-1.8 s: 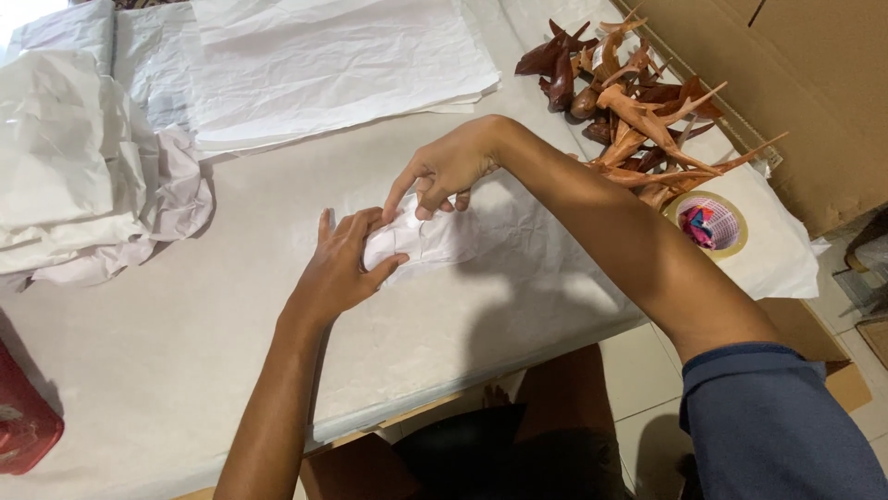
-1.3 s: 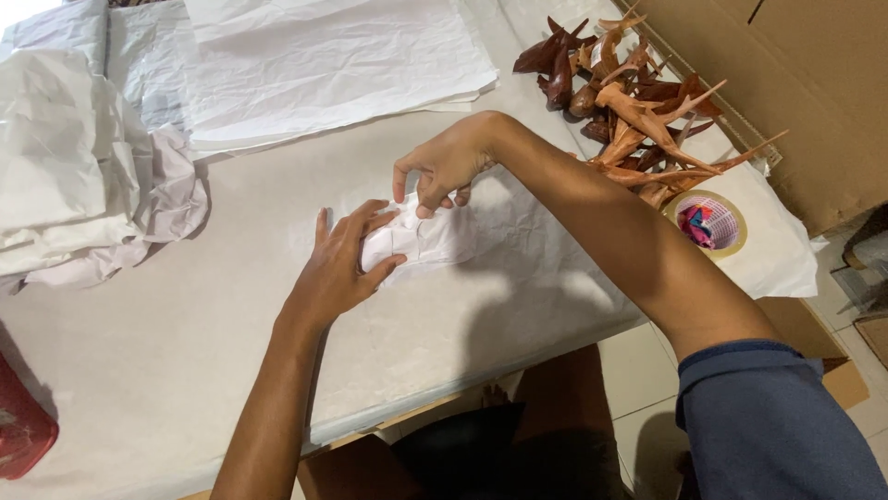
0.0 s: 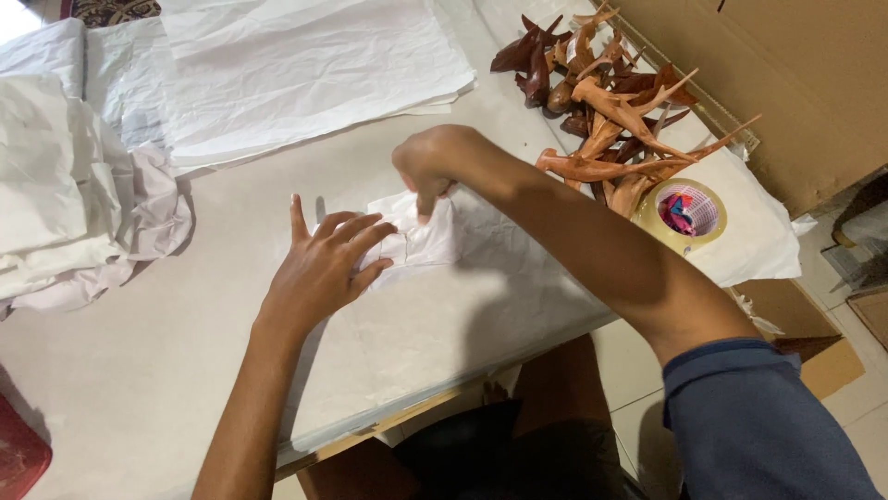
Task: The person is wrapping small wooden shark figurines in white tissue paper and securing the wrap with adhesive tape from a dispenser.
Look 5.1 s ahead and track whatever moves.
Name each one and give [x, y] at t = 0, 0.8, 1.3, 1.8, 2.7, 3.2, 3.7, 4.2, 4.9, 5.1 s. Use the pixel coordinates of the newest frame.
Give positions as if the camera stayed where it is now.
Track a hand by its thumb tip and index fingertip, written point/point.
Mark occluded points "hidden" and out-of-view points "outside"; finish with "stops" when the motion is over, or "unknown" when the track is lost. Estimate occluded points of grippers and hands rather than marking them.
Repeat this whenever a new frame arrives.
tissue-wrapped parcel: [405, 233] [399, 233] [401, 231] [398, 229] [383, 237] [350, 236] [320, 234] [213, 195] [165, 182] [165, 180]
pile of white wrapped parcels: [58, 183] [58, 183] [58, 183] [58, 183] [58, 183] [58, 183] [58, 183] [58, 183] [58, 183] outside
left hand: [390, 261]/[394, 231] [383, 259]/[395, 226] [387, 266]/[396, 226] [395, 264]/[397, 226] [342, 255]/[317, 252] [323, 269]/[304, 250] [290, 270]/[269, 252] [210, 247]/[179, 233] outside outside
right hand: [424, 221]/[426, 197] [424, 249]/[405, 218] [432, 247]/[420, 226] [427, 250]/[410, 228] [436, 210]/[437, 192] [367, 192]/[372, 164] [323, 184]/[331, 149] [208, 177]/[258, 144] [183, 167]/[173, 121] [121, 164]/[167, 120]

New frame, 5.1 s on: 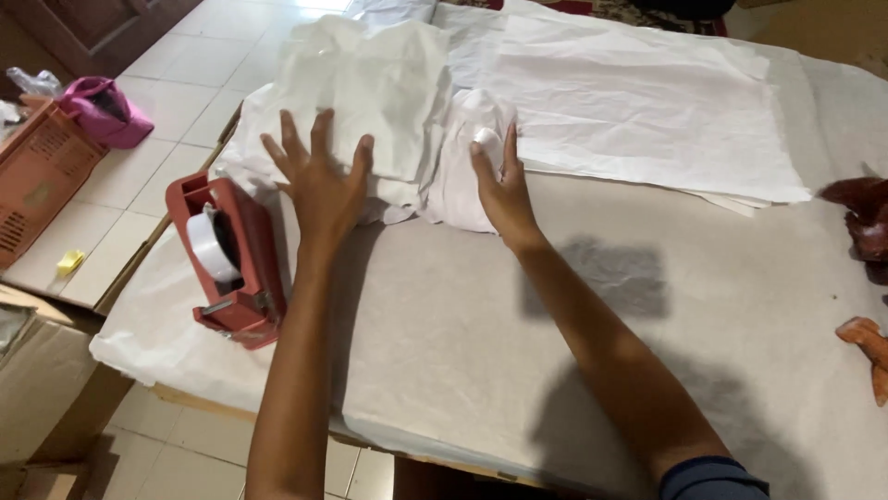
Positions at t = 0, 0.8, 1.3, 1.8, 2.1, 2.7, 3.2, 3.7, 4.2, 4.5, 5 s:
tissue-wrapped parcel: [469, 160] [408, 147] [418, 143] [412, 167] stops
stack of white tissue sheets: [638, 108] [638, 108] [638, 108] [638, 108] [638, 108] [648, 107] [626, 106] [665, 117] [639, 113] [623, 109] [637, 117]
pile of white wrapped parcels: [354, 111] [307, 94] [298, 94] [331, 112] stops
left hand: [371, 140]/[330, 114] [319, 115]/[281, 97] [315, 111]/[279, 96] [369, 105]/[349, 65] [559, 181]/[565, 142] [525, 107]/[492, 83] [509, 98]/[471, 82] [542, 106]/[497, 91] [533, 127]/[486, 109] [535, 130]/[494, 110] [579, 165]/[574, 155]
right hand: [472, 142]/[513, 117] [389, 154]/[442, 118] [406, 142]/[449, 131] [484, 156]/[493, 140] [764, 111]/[782, 101] [755, 139]/[796, 142] [742, 138]/[773, 130] [782, 144]/[817, 122] [794, 136]/[829, 114] [722, 138]/[728, 107] [718, 226]/[720, 205]

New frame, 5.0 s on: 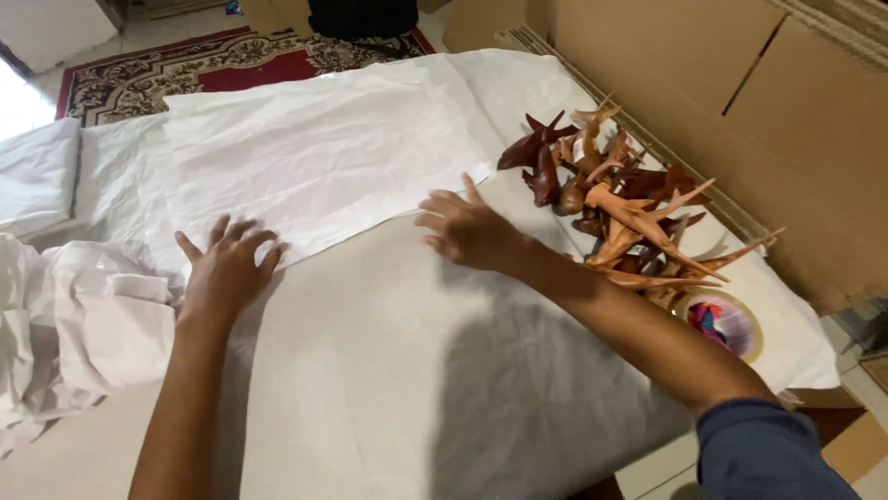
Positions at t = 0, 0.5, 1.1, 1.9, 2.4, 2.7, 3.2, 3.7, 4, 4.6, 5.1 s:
light wooden hammerhead shark: [638, 222] [624, 215] [682, 206] [708, 214] [718, 209] [744, 209] [714, 209] [702, 219] [664, 279] [491, 355] [297, 361]
light wooden hammerhead shark: [641, 281] [641, 281] [636, 292] [622, 278] [612, 261] [608, 263] [592, 250] [606, 263] [614, 284] stops
left hand: [281, 250]/[276, 239] [375, 319]/[372, 296] [588, 306]/[599, 270] [588, 290]/[574, 259] [574, 257]/[555, 228] [578, 264]/[550, 220] [567, 247]/[555, 208] [583, 261]/[576, 221] [637, 275]/[623, 231] [480, 379]/[462, 335] [226, 352]/[251, 344]
right hand: [427, 241]/[420, 223] [626, 230]/[631, 199] [687, 218]/[681, 188] [715, 222]/[707, 188] [734, 198]/[718, 215] [751, 199]/[740, 229] [723, 236]/[726, 189] [707, 249]/[710, 217] [671, 304]/[679, 264] [559, 362]/[557, 347] [406, 257]/[396, 246]

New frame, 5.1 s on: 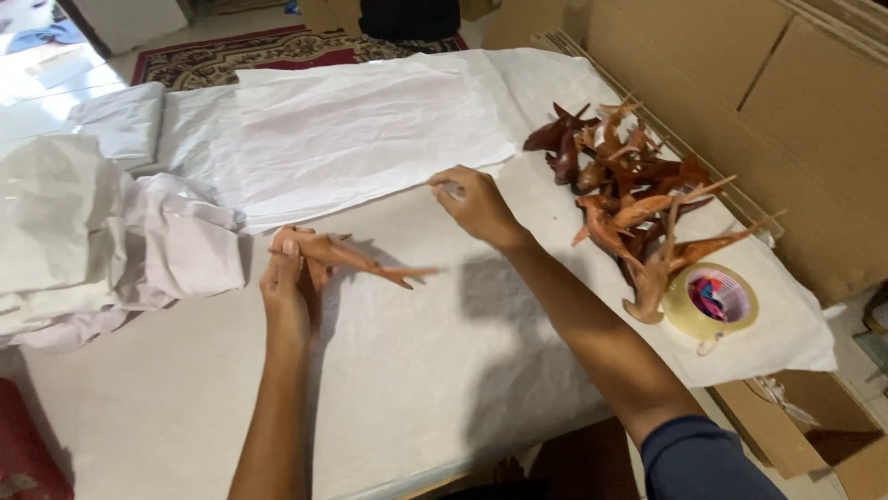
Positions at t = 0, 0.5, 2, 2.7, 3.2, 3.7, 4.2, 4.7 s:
light wooden hammerhead shark: [340, 254] [338, 286] [336, 324] [409, 305] [422, 304] stops
single white tissue sheet: hidden [364, 138] [435, 330] stops
left hand: [289, 235]/[306, 237] [284, 239]/[310, 244] [239, 310]/[261, 301] [368, 308]/[364, 313] [383, 313]/[377, 303] [399, 332]/[369, 302] [468, 455]/[471, 396] [440, 445]/[465, 407]
right hand: [433, 193]/[426, 184] [391, 192]/[386, 182] [462, 388]/[435, 387] [498, 325]/[494, 284] [491, 288]/[483, 283] [495, 290]/[487, 274] [459, 321]/[445, 290] [453, 302]/[434, 287]

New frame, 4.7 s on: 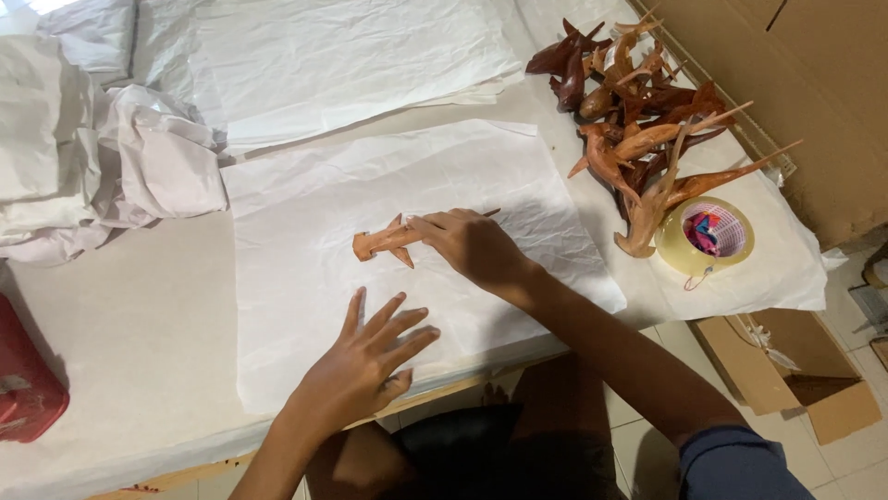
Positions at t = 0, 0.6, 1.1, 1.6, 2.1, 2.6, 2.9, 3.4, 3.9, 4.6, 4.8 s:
single white tissue sheet: [413, 264] [411, 227] [405, 216] [399, 210] [400, 209] [408, 207] [404, 207] [404, 206] [403, 208] [398, 222] [398, 223]
left hand: [413, 369]/[437, 334] [398, 301]/[395, 297] [366, 203]/[368, 198] [369, 204]/[386, 178] [398, 248]/[411, 225] [413, 260]/[419, 214] [418, 261]/[418, 214] [418, 256]/[414, 214] [414, 255]/[407, 216] [385, 251]/[386, 238] [362, 240]/[367, 228]
right hand: [433, 235]/[414, 218] [450, 287]/[443, 238] [455, 197]/[458, 191] [424, 238]/[408, 211] [426, 239]/[411, 207] [433, 231]/[429, 191] [457, 191]/[452, 179] [411, 147]/[396, 114] [399, 153]/[395, 147] [430, 222]/[422, 219] [432, 219]/[426, 219]

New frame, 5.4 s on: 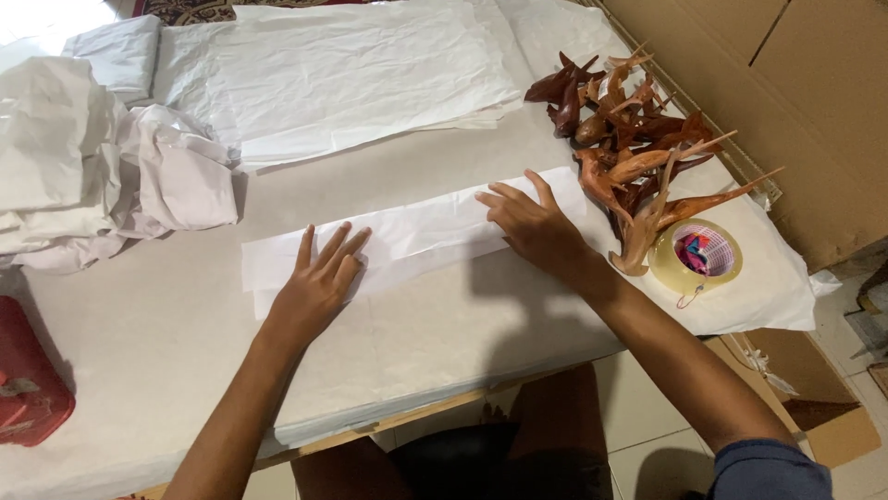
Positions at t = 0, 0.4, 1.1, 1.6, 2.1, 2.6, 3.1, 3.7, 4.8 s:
single white tissue sheet: [413, 237] [415, 238] [411, 242] [407, 246] [396, 248] [394, 251] [391, 250] [392, 247] [383, 250]
left hand: [353, 276]/[362, 264] [347, 296]/[355, 265] [295, 297]/[309, 284] [279, 295]/[297, 285] [264, 300]/[283, 284] [259, 301]/[280, 286] [259, 301]/[279, 286] [262, 300]/[280, 284] [235, 326]/[253, 299]
right hand: [495, 224]/[494, 218] [509, 221]/[503, 213] [517, 218]/[495, 212] [536, 226]/[515, 219] [552, 228]/[542, 225] [534, 183]/[544, 196] [522, 197]/[515, 188] [544, 178]/[533, 174] [470, 234]/[463, 200]

